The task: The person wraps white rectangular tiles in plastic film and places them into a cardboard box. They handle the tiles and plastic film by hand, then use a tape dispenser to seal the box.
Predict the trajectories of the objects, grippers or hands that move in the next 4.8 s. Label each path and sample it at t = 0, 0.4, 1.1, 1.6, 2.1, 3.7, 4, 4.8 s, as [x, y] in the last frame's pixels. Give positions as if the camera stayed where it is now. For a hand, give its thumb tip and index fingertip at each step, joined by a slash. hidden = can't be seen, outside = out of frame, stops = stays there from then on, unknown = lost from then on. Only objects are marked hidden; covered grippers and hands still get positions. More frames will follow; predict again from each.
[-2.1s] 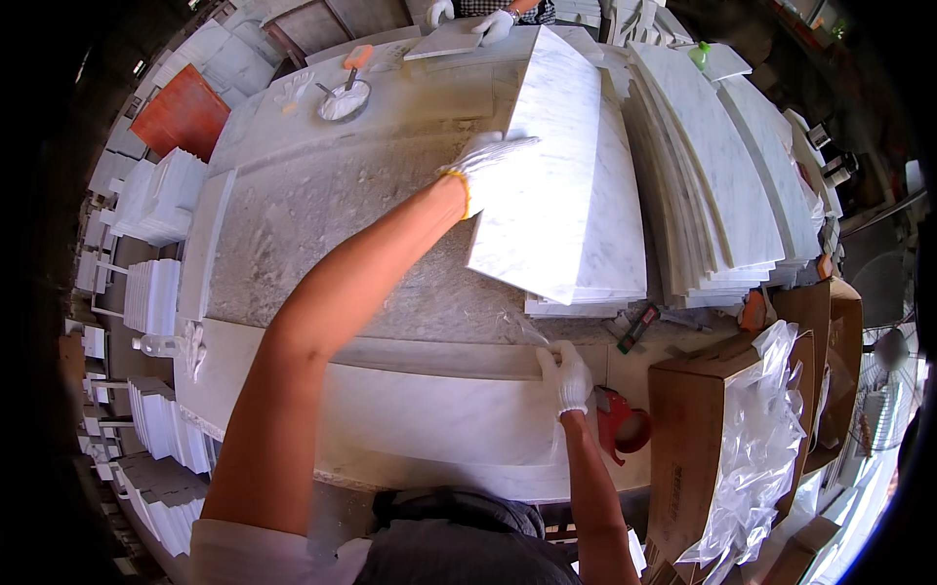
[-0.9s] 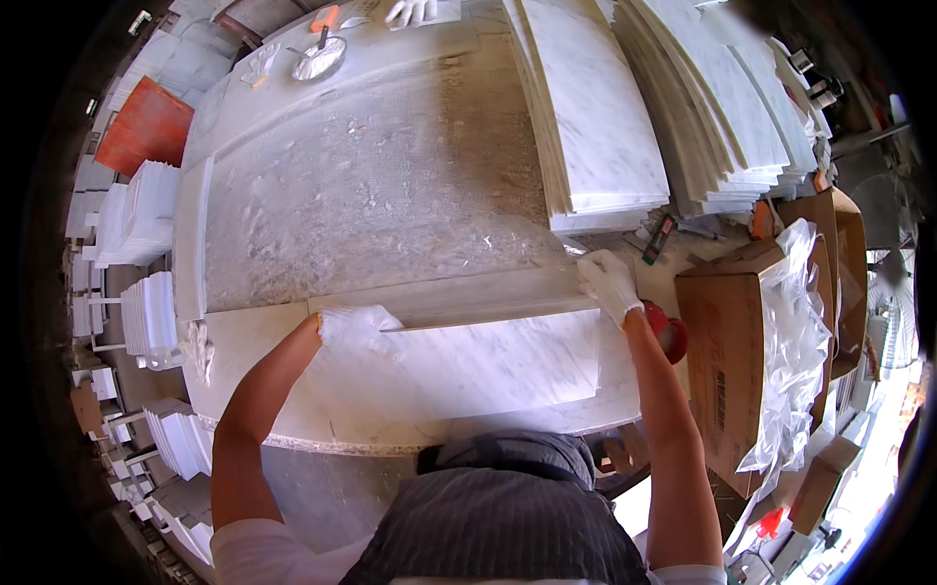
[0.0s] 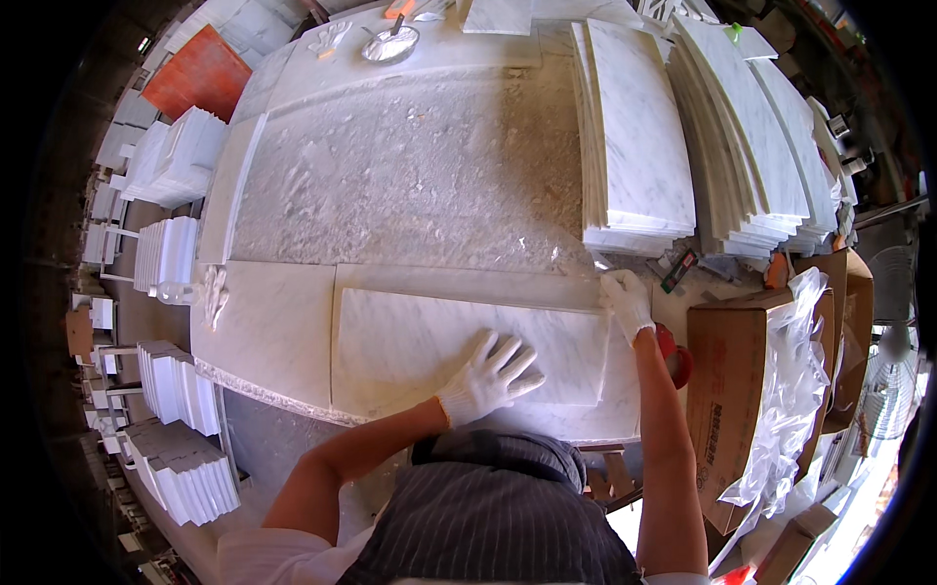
white marble tile: [466, 348] [464, 344] [476, 342] [479, 337] stops
clear plastic film sheet: [483, 285] [477, 282] [485, 284] [484, 281] [476, 327] [481, 339] [470, 339] [517, 353]
left hand: [516, 396]/[541, 376] [519, 403]/[540, 368] [362, 329]/[349, 322] [362, 326]/[353, 315] [369, 280]/[360, 247] [565, 411]/[584, 389] [526, 373]/[524, 343] [556, 268]/[548, 225]
right hand: [605, 278]/[604, 280] [605, 276]/[605, 278] [594, 286]/[621, 267] [623, 270]/[620, 261] [624, 369]/[622, 359] [569, 345]/[579, 315] [578, 359]/[589, 329] [571, 362]/[584, 333]

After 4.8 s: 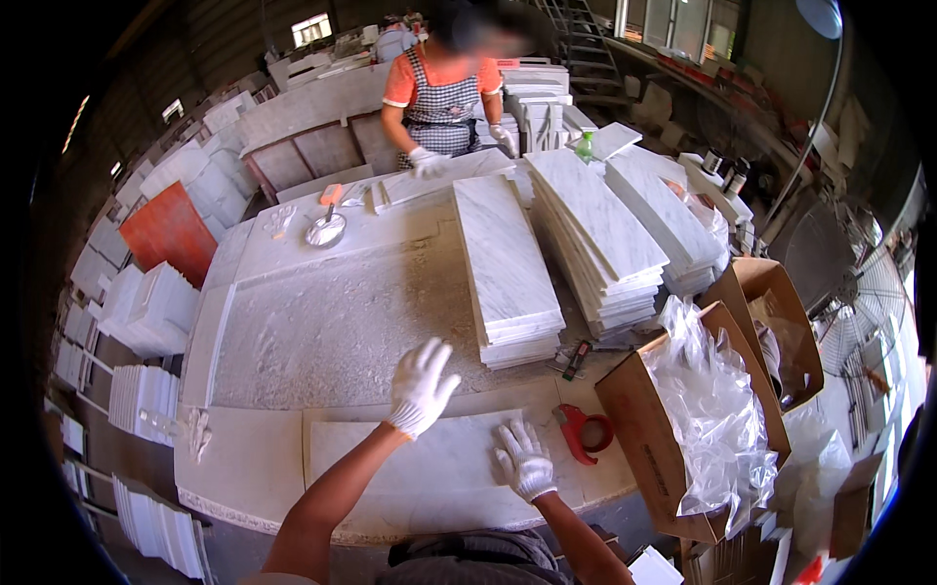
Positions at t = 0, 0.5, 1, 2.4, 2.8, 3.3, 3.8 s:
white marble tile: [597, 209] [590, 209] [586, 214] [507, 276] [417, 352] [423, 427] [426, 442]
left hand: [454, 379]/[440, 350] [640, 297]/[650, 272] [656, 281]/[645, 262] [498, 262]/[497, 270] [350, 416]/[350, 406] [345, 451]/[337, 444] [368, 484]/[370, 476]
right hand: [498, 454]/[503, 429] [491, 457]/[496, 432] [493, 457]/[498, 431] [500, 454]/[501, 430] [521, 444]/[529, 426] [533, 451]/[533, 438] [549, 452]/[538, 443]

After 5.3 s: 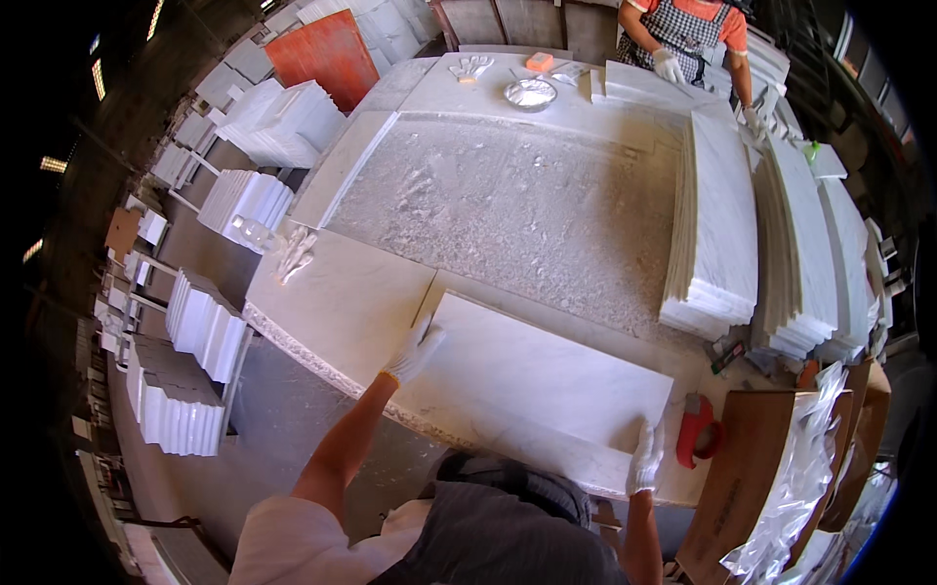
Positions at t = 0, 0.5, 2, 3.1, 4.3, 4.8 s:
white marble tile: [539, 373] [545, 369] [538, 381] [556, 387] stops
left hand: [436, 330]/[423, 309] [440, 323]/[434, 312] [481, 300]/[455, 306] [539, 522]/[536, 512] [517, 569]/[514, 565] outside
right hand: [647, 425]/[651, 414] [641, 422]/[659, 414] [648, 432]/[653, 428] outside outside outside

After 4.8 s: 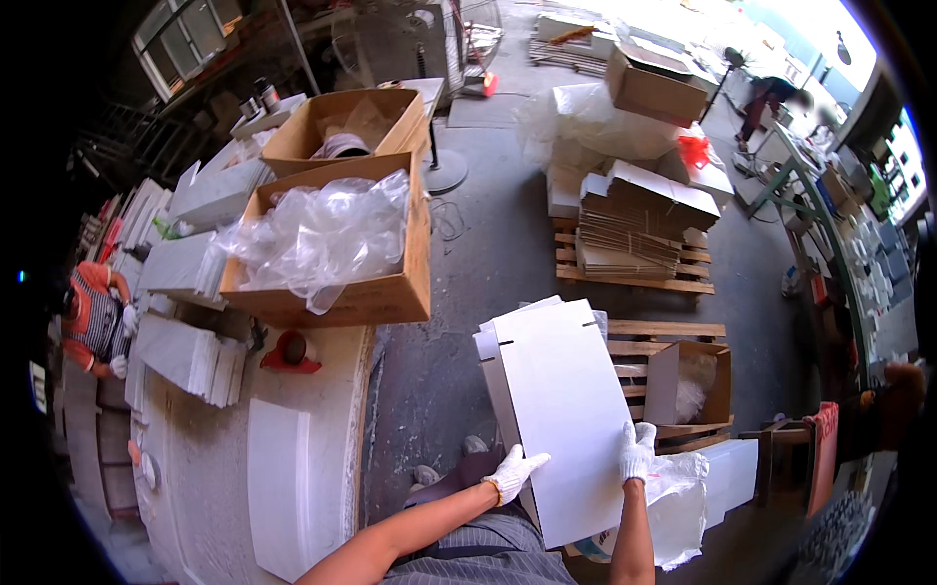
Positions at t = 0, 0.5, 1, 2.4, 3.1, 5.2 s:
flat white cardboard box: [564, 417] [453, 295] [260, 504] [275, 497] [250, 492] [230, 530]
left hand: [546, 456]/[536, 449] [437, 469]/[431, 446] [253, 571]/[250, 568] [296, 583]/[290, 580] [270, 556]/[257, 545] [247, 574]/[217, 561]
right hand: [626, 423]/[632, 429] [546, 401]/[566, 377] [362, 499]/[329, 489] [308, 492]/[303, 488] [283, 494]/[269, 495] [242, 514]/[221, 507]

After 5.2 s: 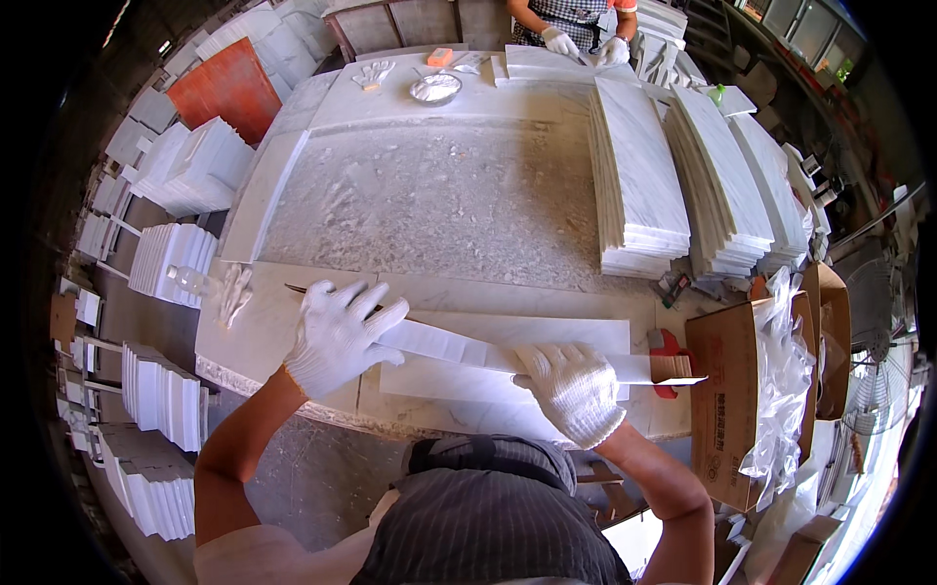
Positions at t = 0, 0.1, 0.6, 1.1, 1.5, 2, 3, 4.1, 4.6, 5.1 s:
flat white cardboard box: [483, 355] [482, 361] [484, 362] [488, 370] [492, 342] [504, 334] [497, 344] [493, 354] [471, 343] [472, 369]
left hand: [396, 358]/[398, 307] [393, 372]/[391, 328] [421, 372]/[401, 335] [418, 376]/[399, 340] [413, 347]/[408, 304] [445, 315]/[473, 285] [457, 365]/[471, 329] [472, 353]/[459, 332] [418, 358]/[419, 298] [376, 351]/[370, 332]
right hand: [522, 381]/[524, 350] [519, 383]/[523, 354] [519, 387]/[525, 359] [633, 377]/[637, 344] [633, 384]/[635, 328] [636, 354]/[634, 310] [559, 385]/[569, 312] [635, 419]/[643, 379] [618, 402]/[630, 380] [615, 418]/[626, 398]

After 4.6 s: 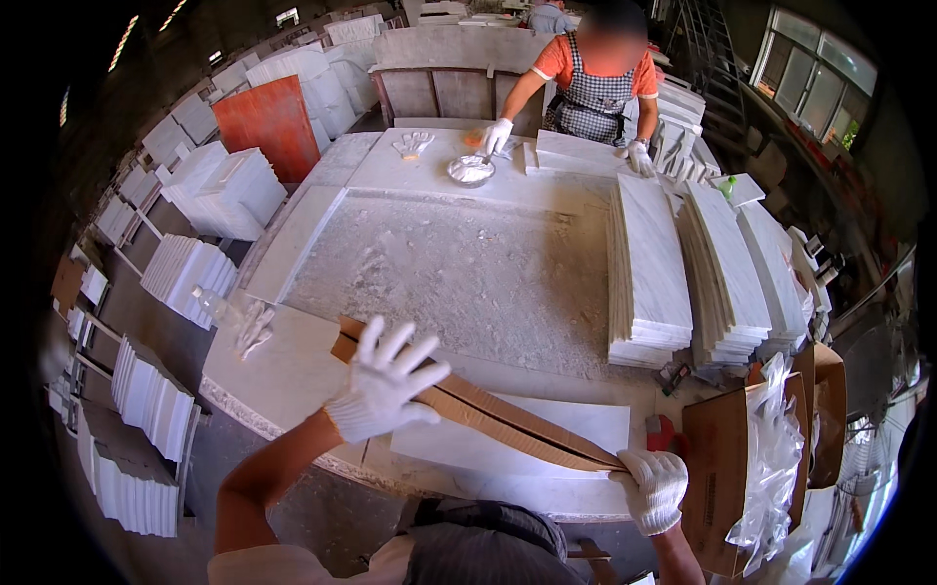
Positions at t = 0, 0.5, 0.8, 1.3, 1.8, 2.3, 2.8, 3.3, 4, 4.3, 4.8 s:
white marble tile: [534, 424] [534, 424] [534, 424] [534, 424] [515, 435] [514, 453] [505, 457] [509, 457] [494, 444] [491, 432] [484, 401]
flat white cardboard box: [483, 417] [480, 440] [477, 392] [417, 319] stops
left hand: [437, 424]/[446, 373] [396, 413]/[394, 395] [358, 371]/[360, 357] [398, 401]/[384, 369] [449, 376]/[423, 383] [441, 414]/[417, 426] [401, 470]/[395, 470] [416, 500]/[424, 498] [398, 461]/[411, 472] [390, 431]/[398, 457] [399, 402]/[394, 429]
right hand: [614, 476]/[626, 456] [610, 490]/[621, 472] [594, 453]/[611, 424] [603, 459]/[633, 439] [610, 440]/[623, 449] [611, 436]/[621, 440] [602, 426]/[611, 420] [603, 424]/[612, 417] [604, 425]/[601, 421] [611, 436]/[604, 443] [620, 438]/[618, 449]

